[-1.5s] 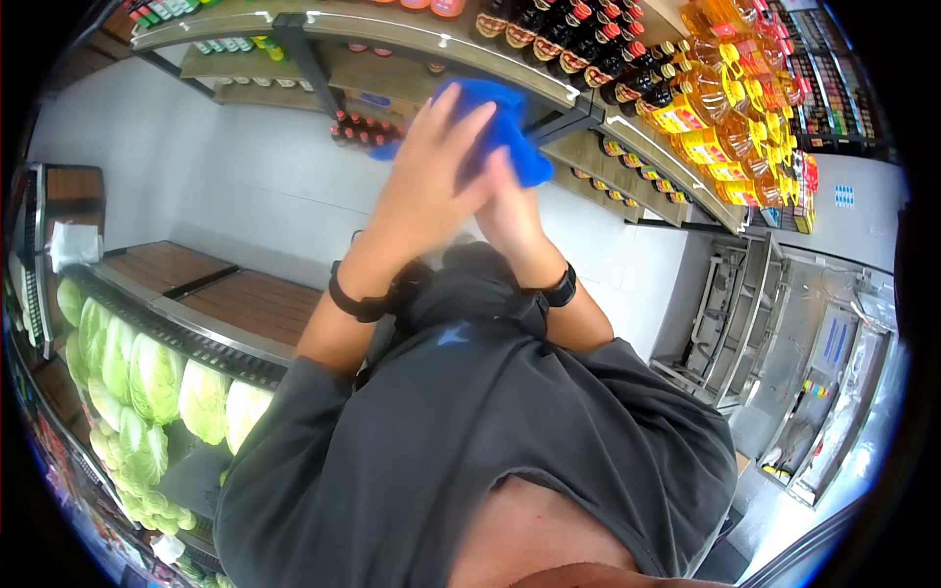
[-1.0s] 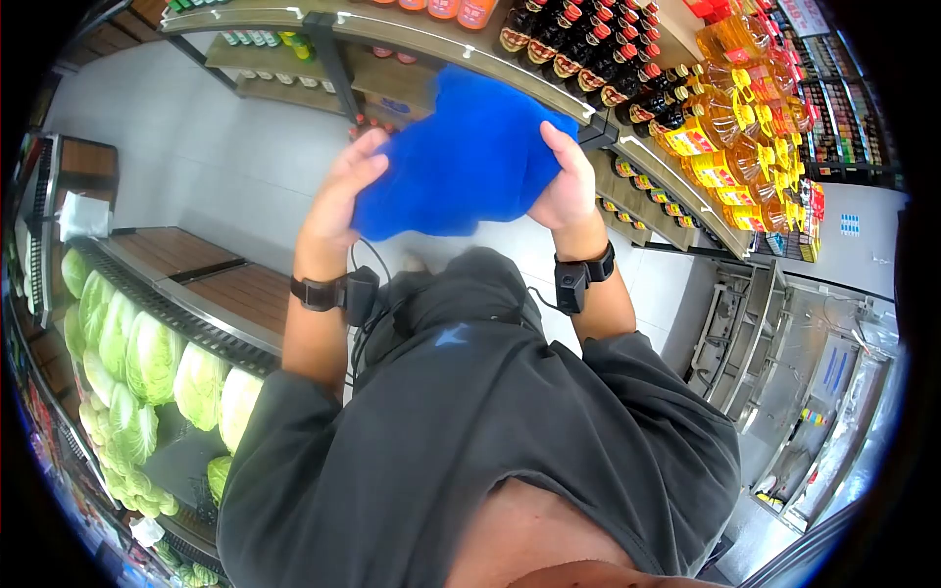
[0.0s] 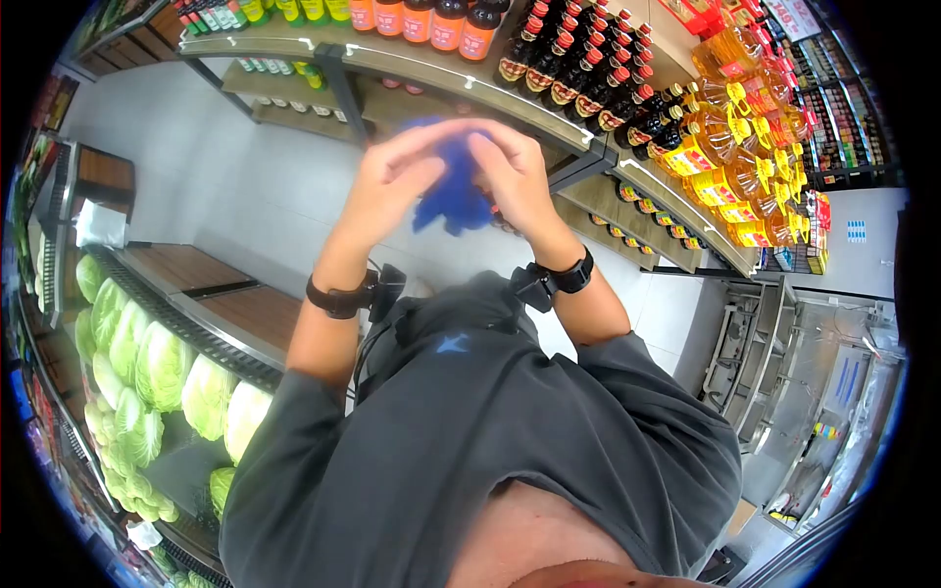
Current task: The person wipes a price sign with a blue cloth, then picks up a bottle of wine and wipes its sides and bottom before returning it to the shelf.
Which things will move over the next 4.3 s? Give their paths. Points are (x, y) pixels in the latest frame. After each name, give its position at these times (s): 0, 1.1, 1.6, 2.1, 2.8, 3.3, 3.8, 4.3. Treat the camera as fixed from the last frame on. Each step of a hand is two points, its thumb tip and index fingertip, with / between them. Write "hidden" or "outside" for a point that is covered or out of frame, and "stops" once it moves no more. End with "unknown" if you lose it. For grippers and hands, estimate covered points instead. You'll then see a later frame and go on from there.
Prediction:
blue cloth: (453, 184) (466, 81) (443, 134) (426, 187) (433, 179) (443, 180) (465, 264) (449, 250)
left hand: (442, 163)/(456, 126) (478, 117)/(470, 111) (390, 74)/(384, 86) (324, 204)/(327, 191) (286, 201)/(295, 194) (278, 208)/(280, 190) (427, 225)/(453, 210) (417, 247)/(442, 234)
right hand: (467, 143)/(455, 129) (473, 71)/(467, 27) (471, 67)/(457, 38) (554, 169)/(546, 160) (601, 150)/(599, 142) (593, 154)/(589, 148) (432, 198)/(433, 186) (435, 223)/(441, 202)

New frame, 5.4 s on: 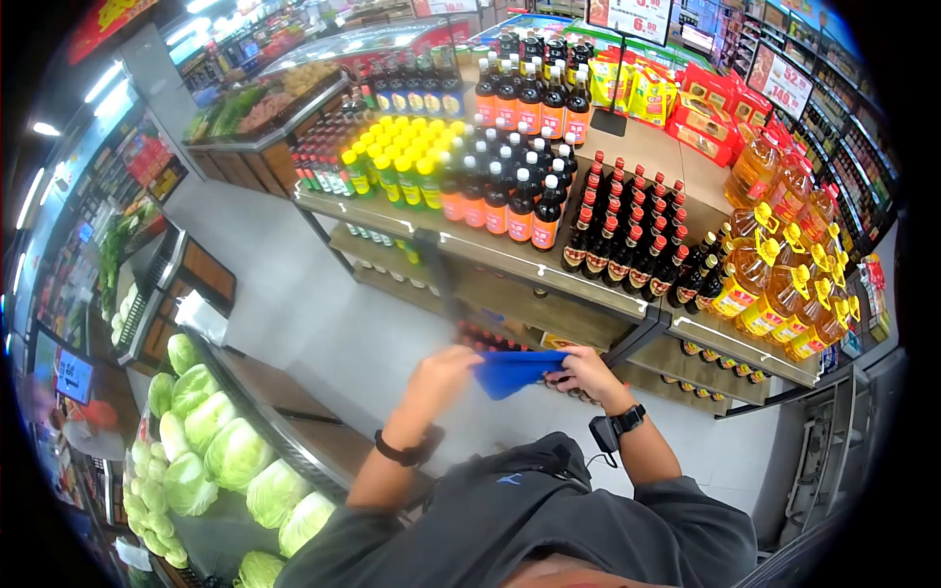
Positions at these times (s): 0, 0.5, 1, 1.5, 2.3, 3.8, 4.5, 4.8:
blue cloth: (515, 369) (505, 365) (496, 365) (489, 382) (452, 409) (661, 305) (726, 295) (693, 287)
left hand: (468, 368)/(475, 359) (456, 366)/(459, 359) (448, 368)/(450, 359) (442, 391)/(445, 380) (417, 416)/(415, 406) (579, 261)/(585, 258) (731, 242)/(724, 240) (730, 237)/(720, 233)
right hand: (563, 361)/(550, 355) (557, 354)/(555, 347) (552, 356)/(549, 356) (534, 363)/(519, 360) (515, 388)/(508, 385) (716, 264)/(706, 256) (719, 315)/(717, 262) (698, 340)/(690, 329)

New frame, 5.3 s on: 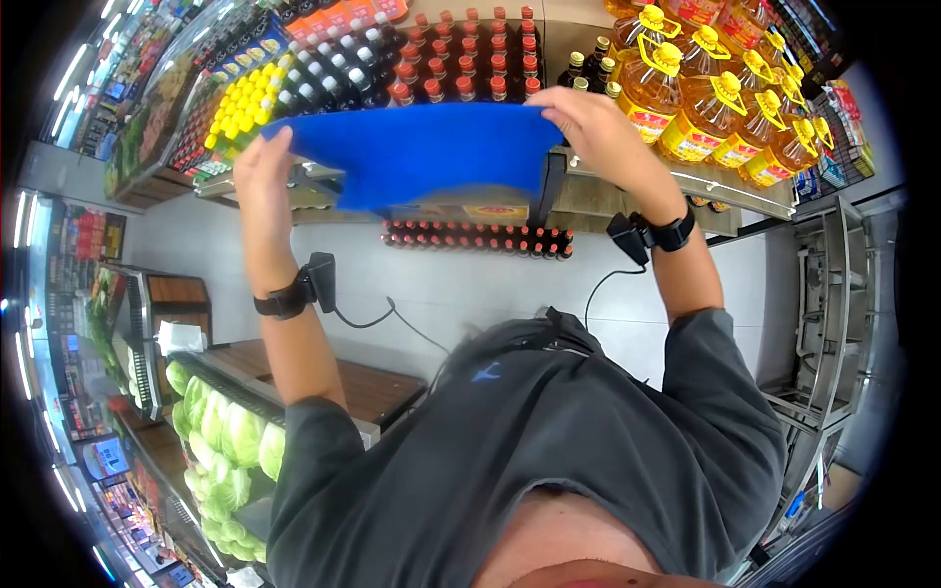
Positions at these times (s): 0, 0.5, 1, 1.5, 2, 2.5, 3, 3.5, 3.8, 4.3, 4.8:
blue cloth: (419, 150) (407, 186) (444, 135) (385, 178) (357, 265) (289, 314) (286, 320) (279, 296) (304, 289) (293, 289) (281, 298)
left hand: (284, 132)/(294, 121) (268, 179)/(273, 156) (281, 135)/(294, 112) (256, 172)/(265, 152) (275, 271)/(280, 261) (239, 336)/(252, 335) (283, 320)/(284, 316) (260, 292)/(259, 283) (280, 287)/(275, 258) (308, 278)/(319, 263) (305, 296)/(310, 278)
right hand: (549, 115)/(538, 104) (592, 135)/(581, 111) (584, 115)/(572, 117) (524, 123)/(520, 115) (460, 217)/(461, 216) (356, 269)/(336, 275) (285, 302)/(271, 291) (312, 292)/(306, 280) (318, 279)/(315, 271) (264, 310)/(260, 297) (241, 354)/(232, 340)

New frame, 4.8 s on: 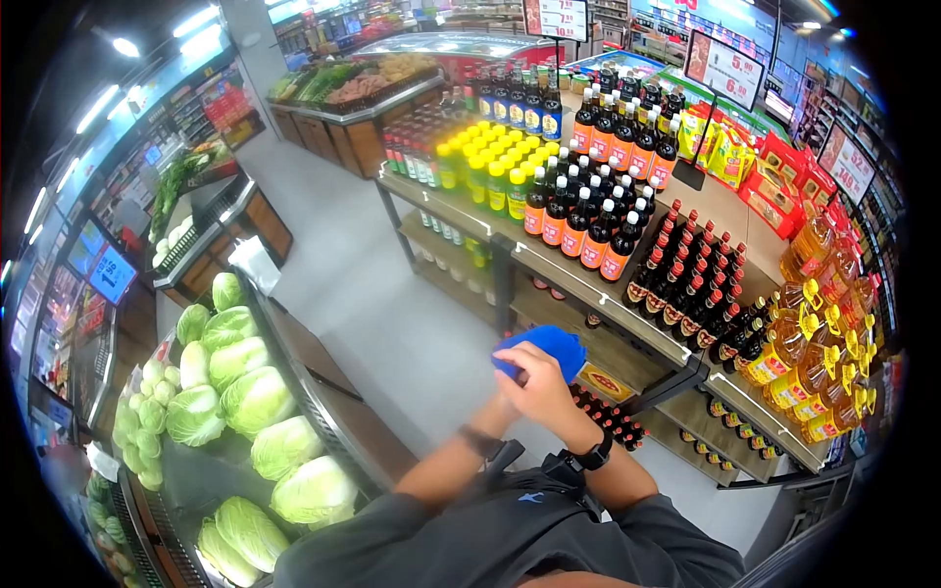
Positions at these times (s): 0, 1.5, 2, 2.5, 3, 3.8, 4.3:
blue cloth: (544, 353) (505, 363) (518, 368) (491, 351) (613, 357) (599, 381) (567, 400)
left hand: (524, 361)/(546, 351) (471, 346)/(508, 325) (492, 361)/(532, 371) (472, 323)/(499, 310) (622, 356)/(635, 353) (599, 360)/(611, 362) (558, 386)/(567, 386)
right hand: (504, 377)/(504, 358) (561, 356)/(537, 353) (546, 340)/(535, 342) (537, 358)/(534, 338) (615, 358)/(618, 337) (644, 404)/(635, 402) (624, 439)/(621, 442)

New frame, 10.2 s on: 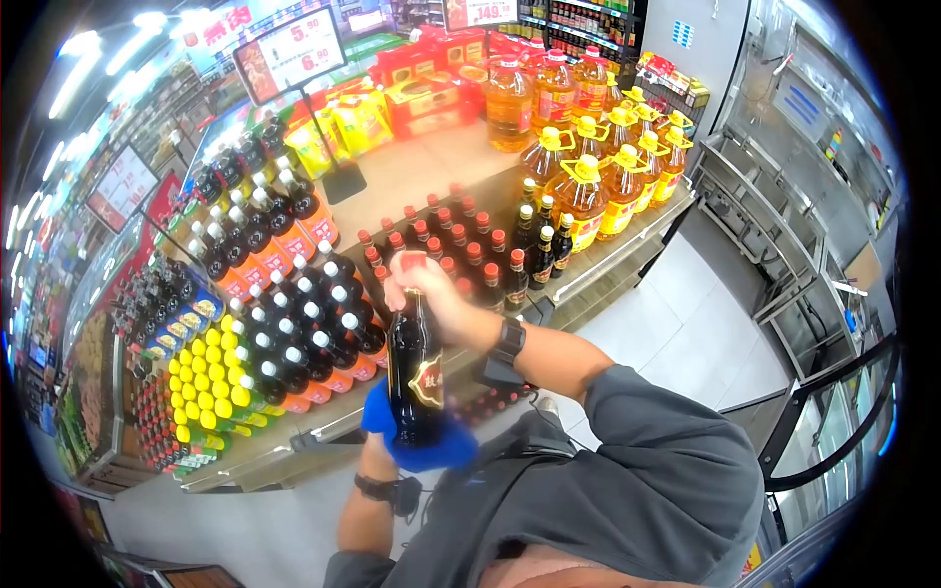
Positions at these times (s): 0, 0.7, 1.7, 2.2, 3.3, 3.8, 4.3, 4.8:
blue cloth: (416, 438) (358, 406) (335, 407) (312, 390) (569, 313) (617, 273) (614, 298) (601, 298)
dark glass bottle with red cap: (415, 363) (343, 375) (375, 403) (371, 400) (540, 280) (622, 245) (615, 238) (610, 251)
left hand: (381, 385)/(431, 376) (338, 401)/(350, 352) (332, 438)/(323, 377) (276, 421)/(294, 381) (544, 282)/(545, 241) (601, 238)/(625, 240) (601, 272)/(602, 270) (621, 289)/(584, 274)
right hand: (397, 276)/(398, 277) (411, 432)/(402, 361) (451, 417)/(426, 364) (444, 374)/(409, 399) (600, 267)/(553, 313) (647, 217)/(593, 213) (630, 211)/(588, 200) (617, 237)/(578, 219)

